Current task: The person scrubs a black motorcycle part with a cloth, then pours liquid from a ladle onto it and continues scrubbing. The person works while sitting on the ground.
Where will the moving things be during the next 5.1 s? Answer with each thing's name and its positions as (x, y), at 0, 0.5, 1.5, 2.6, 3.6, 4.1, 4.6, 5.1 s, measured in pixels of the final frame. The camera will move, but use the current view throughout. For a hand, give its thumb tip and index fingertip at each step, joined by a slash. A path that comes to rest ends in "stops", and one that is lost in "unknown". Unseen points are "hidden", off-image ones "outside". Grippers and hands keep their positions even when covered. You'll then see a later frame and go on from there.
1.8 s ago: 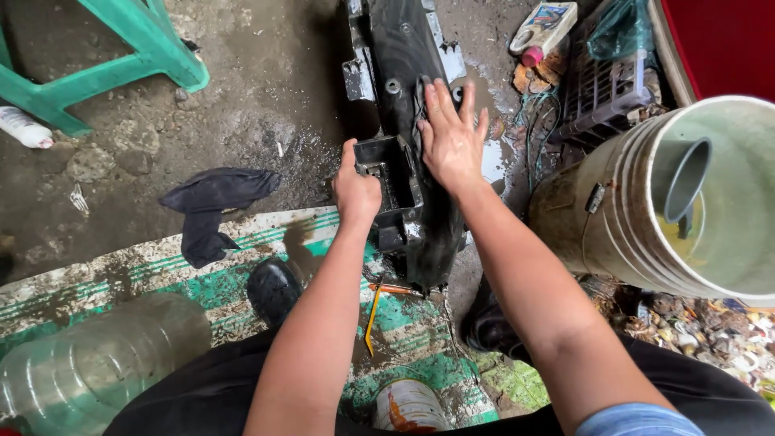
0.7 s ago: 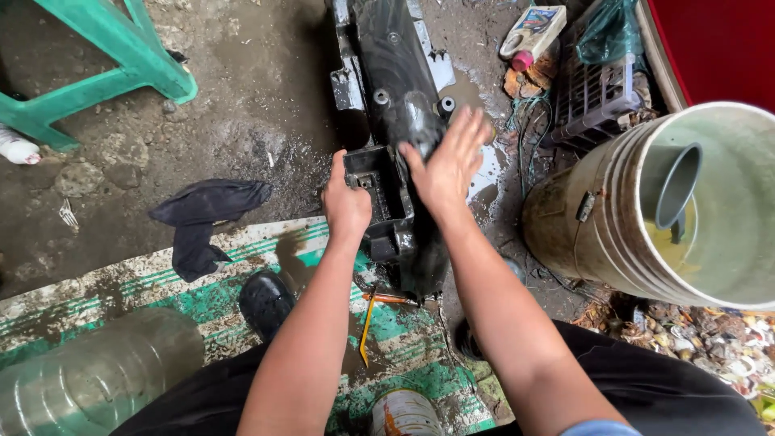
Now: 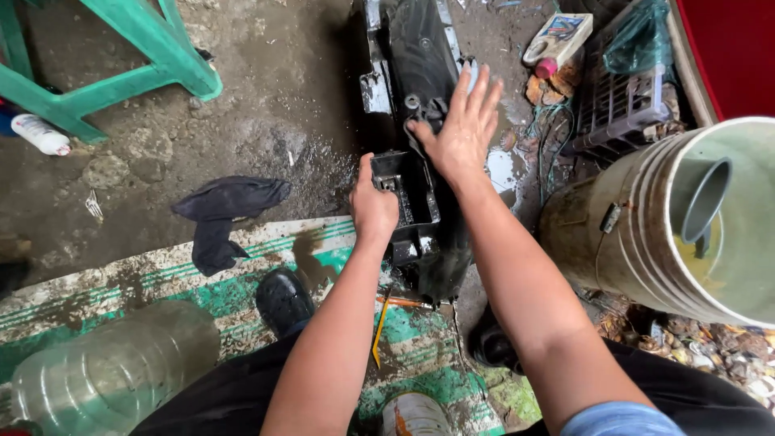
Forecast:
black plastic motorcycle fender: (420, 121) (422, 124) (406, 144) (377, 125) (381, 109) stops
small dark scrubbing cloth: (430, 119) (442, 101) (454, 209) (426, 213) (434, 110) (442, 118) (422, 115) (425, 122)
left hand: (376, 200)/(368, 153) (373, 202)/(365, 154) (355, 207)/(343, 171) (316, 171)/(302, 153) (416, 174)/(352, 123) stops
right hand: (412, 122)/(472, 68) (445, 69)/(463, 32) (431, 222)/(457, 195) (411, 231)/(425, 205) (427, 87)/(443, 81) (434, 86)/(446, 90) (412, 109)/(426, 116) (409, 109)/(423, 123)

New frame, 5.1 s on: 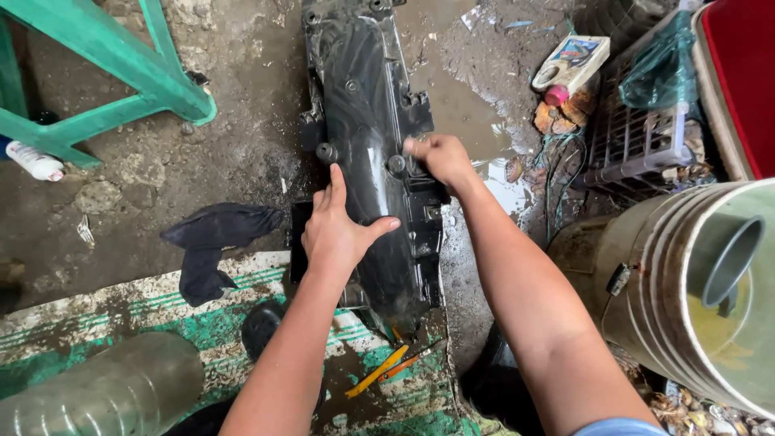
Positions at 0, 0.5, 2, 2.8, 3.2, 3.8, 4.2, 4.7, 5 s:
black plastic motorcycle fender: (364, 148) (364, 147) (363, 168) stops
small dark scrubbing cloth: (419, 160) (427, 152) (429, 203) (434, 215) (435, 212) (465, 228) (438, 217) (470, 235) (443, 226)
right hand: (401, 146)/(417, 159) (422, 133)/(429, 140) (427, 201)/(439, 206) (437, 217)/(431, 205) (434, 220)/(429, 206) (482, 213)/(473, 206) (433, 221)/(430, 214) (471, 211)/(465, 213) (444, 230)/(447, 226)

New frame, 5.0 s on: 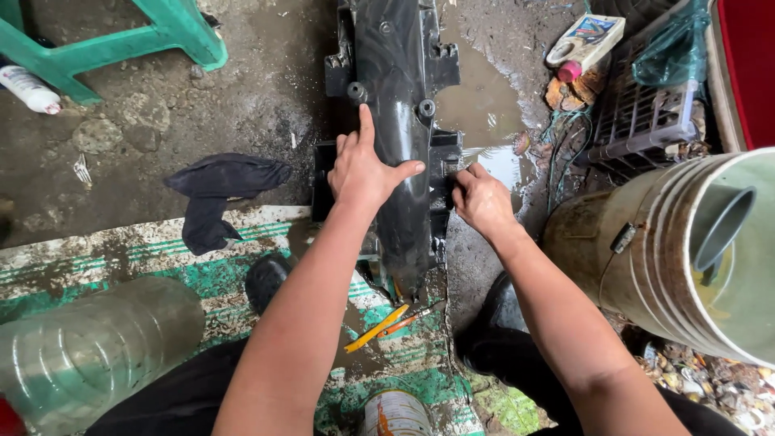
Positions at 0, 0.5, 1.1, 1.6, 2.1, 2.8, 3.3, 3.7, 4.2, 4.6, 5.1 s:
black plastic motorcycle fender: (392, 111) (395, 119) (395, 121) (398, 131) (397, 137) (399, 138) (397, 137) (398, 136) (404, 135) (407, 136) (409, 139)
small dark scrubbing cloth: (455, 185) (468, 178) (439, 197) (411, 247) (423, 260) (439, 232) (434, 248) (433, 285) (394, 259) (398, 261) (394, 242)
right hand: (457, 189)/(460, 186) (475, 157)/(478, 155) (435, 205)/(437, 204) (381, 265)/(414, 244) (408, 263)/(441, 252) (437, 234)/(449, 226) (447, 267)/(435, 233) (447, 283)/(439, 277) (391, 293)/(376, 262) (402, 286)/(386, 269) (394, 236)/(394, 232)

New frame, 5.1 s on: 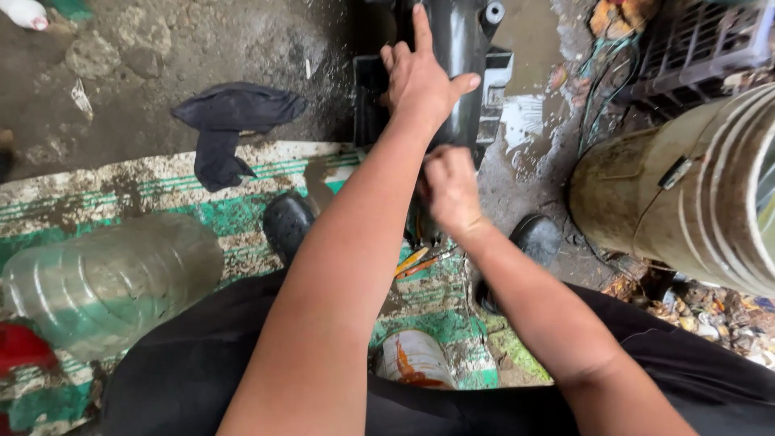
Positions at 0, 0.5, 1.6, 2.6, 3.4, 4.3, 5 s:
black plastic motorcycle fender: (452, 58) (453, 45) (453, 39) stops
small dark scrubbing cloth: (430, 176) (437, 173) (460, 127) (455, 134) (450, 80) (417, 168) (444, 190)
left hand: (475, 77)/(413, 5) (475, 77)/(414, 8) (467, 79)/(416, 11) (440, 40)/(419, 19) (377, 112)/(373, 50) (370, 99)/(372, 55) (374, 99)/(376, 48)
right hand: (431, 168)/(429, 165) (445, 166)/(446, 174) (436, 159)/(426, 124) (467, 134)/(478, 113) (443, 89)/(429, 73) (421, 189)/(415, 158) (447, 213)/(434, 188)

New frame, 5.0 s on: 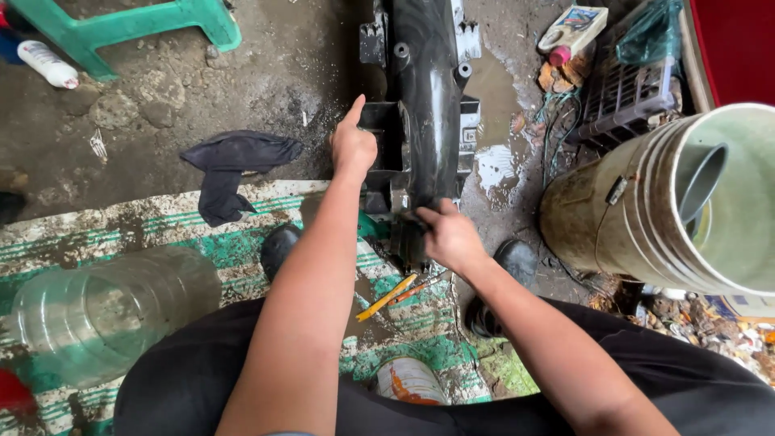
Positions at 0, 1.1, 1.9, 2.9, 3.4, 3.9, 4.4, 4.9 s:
black plastic motorcycle fender: (429, 91) (433, 95) (432, 106) (428, 74) (428, 75) (431, 71) (444, 63) (450, 54)
small dark scrubbing cloth: (426, 216) (439, 189) (446, 198) (446, 133) (440, 102) (449, 56) (475, 65) outside
left hand: (363, 138)/(364, 99) (369, 138)/(371, 102) (362, 145)/(362, 97) (363, 137)/(358, 110) (364, 143)/(356, 115) (377, 140)/(365, 108) (399, 138)/(388, 101) (413, 148)/(396, 107)
right hand: (429, 236)/(417, 214) (444, 207)/(438, 175) (462, 213)/(457, 193) (442, 153)/(434, 123) (437, 126)/(446, 83) (433, 68)/(445, 49) (466, 81)/(464, 45) outside

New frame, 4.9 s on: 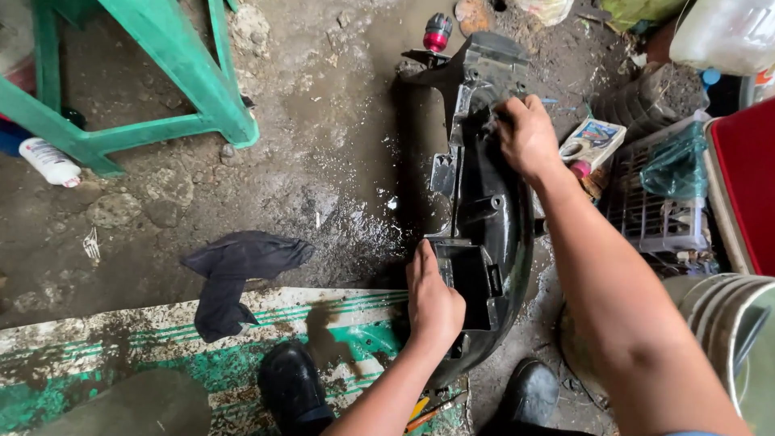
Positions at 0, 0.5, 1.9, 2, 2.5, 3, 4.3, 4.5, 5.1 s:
black plastic motorcycle fender: (484, 200) (485, 213) (482, 217) (481, 221) (491, 204) (490, 205) (496, 215) (535, 213) (564, 220)
small dark scrubbing cloth: (494, 124) (480, 133) (485, 128) (486, 123) (496, 73) (485, 89) (490, 207) (654, 252) (627, 366)
left hand: (441, 294)/(424, 244) (447, 292)/(430, 245) (450, 291)/(432, 244) (445, 291)/(429, 242) (446, 289)/(429, 243) (445, 289)/(427, 241) (444, 304)/(430, 252) (459, 332)/(442, 272) (485, 389)/(465, 342)
right hand: (497, 122)/(498, 112) (464, 158)/(468, 155) (474, 138)/(477, 127) (484, 140)/(487, 133) (497, 88)/(487, 81) (487, 116)/(482, 121) (480, 199)/(475, 199) (687, 225)/(679, 227) (660, 351)/(648, 333)

